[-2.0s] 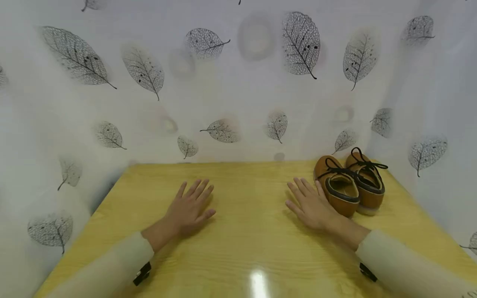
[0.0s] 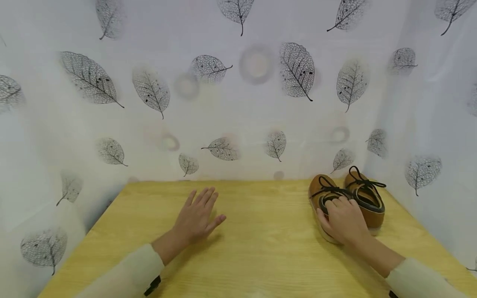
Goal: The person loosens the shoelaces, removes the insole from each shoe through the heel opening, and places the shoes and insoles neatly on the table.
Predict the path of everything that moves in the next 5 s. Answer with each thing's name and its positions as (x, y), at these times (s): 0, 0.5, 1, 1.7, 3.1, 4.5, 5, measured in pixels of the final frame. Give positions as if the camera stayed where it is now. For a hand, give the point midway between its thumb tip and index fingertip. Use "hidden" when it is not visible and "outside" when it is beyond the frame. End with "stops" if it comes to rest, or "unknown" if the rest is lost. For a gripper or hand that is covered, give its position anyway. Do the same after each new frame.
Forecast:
brown leather shoe with black laces: (327, 204) (310, 203) (308, 203) (306, 204) (292, 213) (266, 223) (266, 223)
left hand: (220, 205) (222, 205) (223, 206) (224, 208) (231, 211) (240, 215) (246, 211)
right hand: (325, 214) (308, 213) (304, 211) (299, 215) (283, 223) (285, 217) (285, 219)

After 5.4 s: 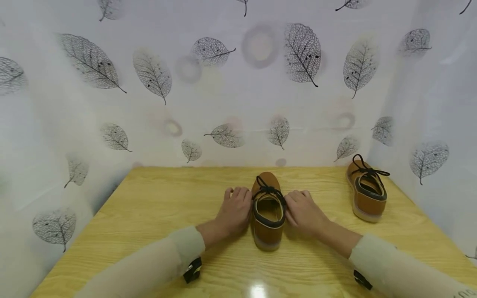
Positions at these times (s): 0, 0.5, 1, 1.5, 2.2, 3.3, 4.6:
brown leather shoe with black laces: (268, 211) (267, 211) (260, 213) (256, 213) stops
left hand: (250, 201) (249, 203) (241, 206) (239, 206) (234, 207) stops
right hand: (285, 207) (285, 207) (276, 207) (274, 210) (279, 213) (281, 213) (283, 212)

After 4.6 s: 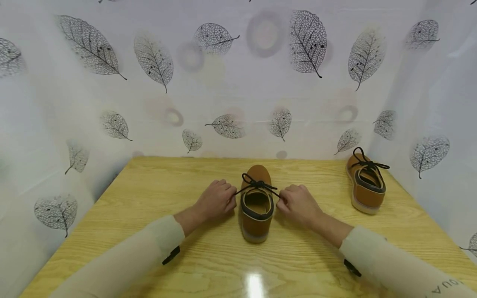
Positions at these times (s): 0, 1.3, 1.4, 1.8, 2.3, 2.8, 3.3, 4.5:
left hand: (232, 197) (229, 195) (229, 196) (229, 196) (229, 198) (227, 203) (227, 200) (220, 200)

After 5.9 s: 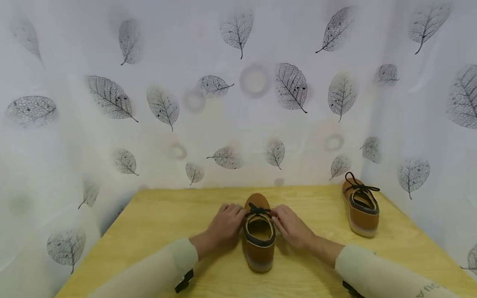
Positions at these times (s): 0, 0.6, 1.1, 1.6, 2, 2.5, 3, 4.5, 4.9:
right hand: (271, 218) (274, 220) (274, 221) (276, 222) (277, 224) (279, 225) (289, 223) (268, 215) (272, 218)

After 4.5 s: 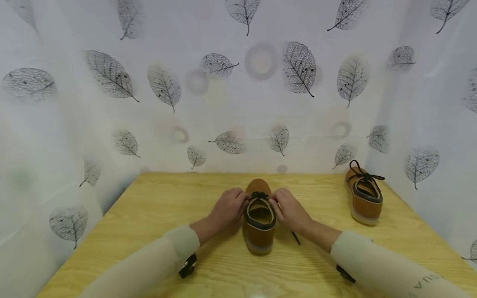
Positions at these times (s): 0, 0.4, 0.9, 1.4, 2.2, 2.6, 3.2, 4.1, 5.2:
left hand: (248, 200) (244, 204) (244, 206) (242, 206) (237, 207) (227, 214) (239, 208) (248, 205) (248, 201)
right hand: (270, 202) (273, 205) (276, 206) (277, 207) (280, 209) (289, 216) (283, 212) (265, 204) (269, 203)

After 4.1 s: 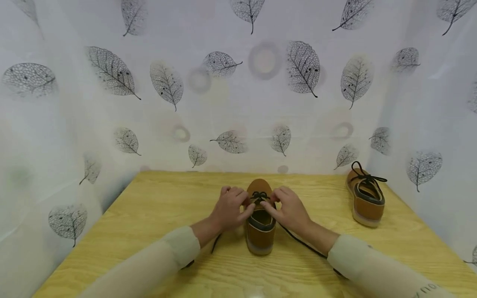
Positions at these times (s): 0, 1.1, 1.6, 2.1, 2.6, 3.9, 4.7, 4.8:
left hand: (250, 205) (250, 201) (247, 202) (244, 203) (241, 203) (255, 194) (237, 202) (236, 202)
right hand: (267, 205) (271, 204) (275, 203) (280, 205) (282, 205) (270, 194) (285, 202) (286, 202)

